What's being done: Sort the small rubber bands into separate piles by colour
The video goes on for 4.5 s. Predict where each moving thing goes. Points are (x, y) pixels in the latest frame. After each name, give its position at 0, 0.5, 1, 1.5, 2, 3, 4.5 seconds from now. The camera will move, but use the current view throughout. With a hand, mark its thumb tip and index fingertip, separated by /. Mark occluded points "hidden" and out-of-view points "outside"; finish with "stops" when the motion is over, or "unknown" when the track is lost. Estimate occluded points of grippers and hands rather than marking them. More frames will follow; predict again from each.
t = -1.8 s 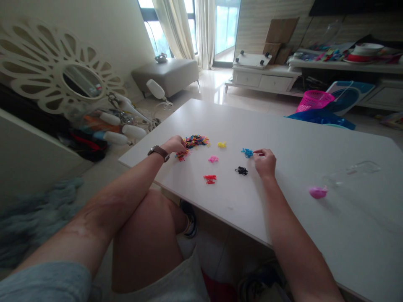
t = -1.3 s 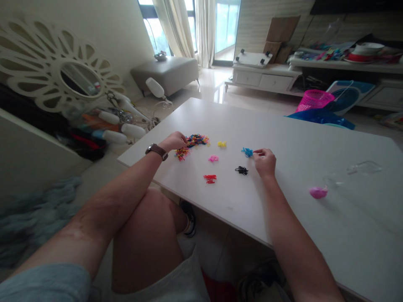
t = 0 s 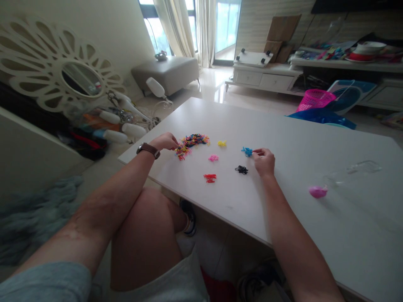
yellow rubber band: hidden hidden hidden hidden (181, 144) (230, 158) (232, 158)
left hand: (179, 150)/(177, 148) (180, 150)/(180, 148) (181, 150)/(180, 147) (180, 150)/(181, 146) (183, 148)/(182, 144) (228, 159)/(230, 156) (234, 161)/(234, 157)
right hand: (254, 153)/(253, 153) (253, 153)/(253, 153) (253, 153)/(252, 153) (253, 153)/(252, 153) (252, 152)/(251, 153) (229, 159)/(231, 161) (232, 160)/(231, 161)

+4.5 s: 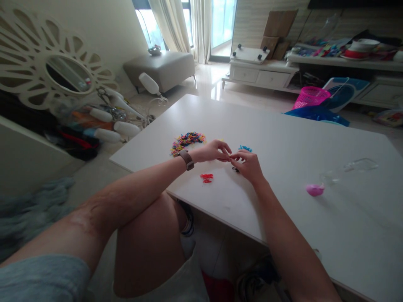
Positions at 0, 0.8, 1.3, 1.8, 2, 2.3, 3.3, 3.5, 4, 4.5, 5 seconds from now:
yellow rubber band: (229, 157) (218, 141) hidden hidden hidden hidden hidden hidden hidden hidden hidden
pink rubber band: (230, 158) (233, 158) (231, 157) (228, 158) (213, 153) (210, 155) hidden hidden hidden hidden hidden
left hand: (231, 160)/(231, 156) (222, 140)/(214, 139) (226, 154)/(224, 153) (226, 159)/(224, 157) (212, 154)/(214, 153) (207, 155)/(210, 153) (186, 149)/(188, 144) (187, 147)/(188, 145) (186, 142)/(186, 141) (189, 142)/(187, 143) (187, 147)/(189, 146)

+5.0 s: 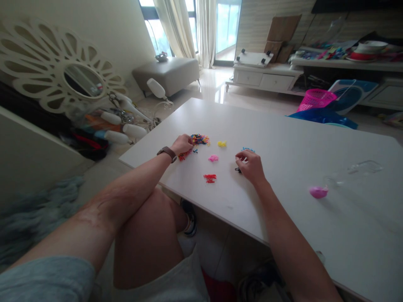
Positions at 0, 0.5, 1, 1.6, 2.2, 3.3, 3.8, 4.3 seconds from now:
left hand: (192, 148)/(193, 147) (192, 148)/(194, 145) (193, 146)/(195, 143) (192, 147)/(195, 145) (196, 146)/(196, 145) (196, 146)/(197, 146) (196, 141)/(197, 142) (211, 147)/(211, 146)

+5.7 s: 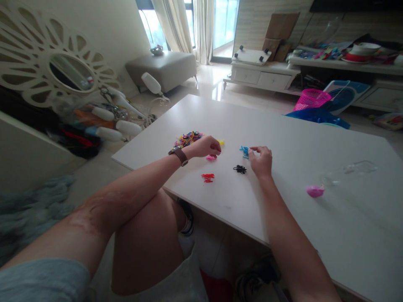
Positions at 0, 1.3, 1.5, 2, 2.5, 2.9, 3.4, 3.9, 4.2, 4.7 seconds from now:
black rubber band: (218, 154) (215, 157) (220, 159) (237, 153) (239, 166) hidden hidden hidden hidden hidden
black rubber band: (193, 150) (193, 150) (193, 150) (193, 150) (193, 150) (193, 150) (195, 150) (204, 149) (221, 156) (231, 155)
blue rubber band: (192, 150) (192, 150) (192, 150) (192, 150) (192, 150) (192, 150) (195, 150) (203, 150) (220, 156) (230, 155)
left hand: (220, 155)/(220, 154) (213, 160)/(215, 159) (218, 162)/(221, 159) (214, 168)/(214, 166) (212, 156)/(212, 155) (196, 141)/(196, 140) (192, 153)/(195, 151) (203, 151)/(203, 150) (219, 158)/(220, 155) (229, 159)/(229, 156)
right hand: (250, 149)/(249, 149) (243, 152)/(242, 153) (226, 160)/(225, 160) (240, 154)/(240, 156) (243, 164)/(240, 165) (240, 166)/(235, 165) (239, 163)/(235, 161) (237, 161)/(235, 162) (230, 160)/(228, 158) (233, 157)/(233, 156)

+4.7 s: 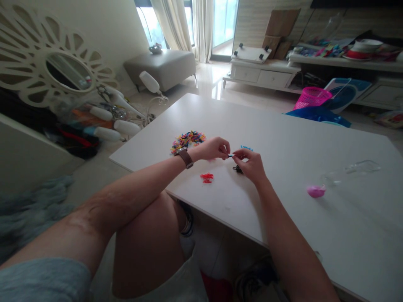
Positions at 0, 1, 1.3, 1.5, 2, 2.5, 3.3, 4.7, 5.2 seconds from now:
black rubber band: (230, 155) (234, 159) (240, 165) hidden hidden hidden hidden hidden hidden
blue rubber band: (229, 155) (224, 157) (224, 158) (225, 158) (226, 158) (248, 149) hidden hidden hidden
left hand: (228, 159)/(228, 156) (222, 160)/(223, 157) (222, 159)/(224, 157) (222, 160)/(224, 157) (223, 159)/(225, 157) (215, 139)/(215, 138) (184, 142)/(183, 140) (188, 140)/(188, 138) (185, 143)/(191, 138)
right hand: (233, 157)/(232, 156) (238, 160)/(236, 160) (244, 164)/(241, 165) (242, 162)/(238, 164) (230, 164)/(224, 161) (250, 152)/(247, 148) (249, 154)/(247, 153) stops

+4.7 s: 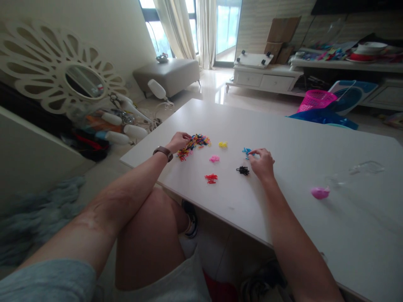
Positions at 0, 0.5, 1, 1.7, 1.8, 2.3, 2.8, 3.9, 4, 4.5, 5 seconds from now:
yellow rubber band: hidden (192, 140) (205, 145) (231, 159) (231, 159) (233, 159) (227, 160) (217, 146) (219, 145) hidden hidden
small tangle of rubber bands: hidden (192, 140) (204, 145) (232, 159) (232, 160) (234, 159) (237, 158) (238, 155) (238, 155) (235, 157) (235, 157)
left hand: (193, 143)/(193, 141) (190, 146)/(196, 141) (203, 147)/(205, 145) (230, 160)/(233, 160) (230, 160)/(233, 160) (230, 160)/(233, 159) (225, 160)/(228, 158) (217, 148)/(217, 145) (218, 148)/(218, 145) (226, 154)/(227, 151) (233, 161)/(234, 156)
right hand: (250, 155)/(248, 156) (250, 156)/(248, 156) (248, 157)/(245, 156) (231, 161)/(232, 161) (231, 161)/(232, 161) (232, 160)/(233, 161) (237, 157)/(239, 158) (238, 154)/(239, 157) (238, 154)/(239, 157) (235, 156)/(236, 158) (234, 159)/(234, 158)

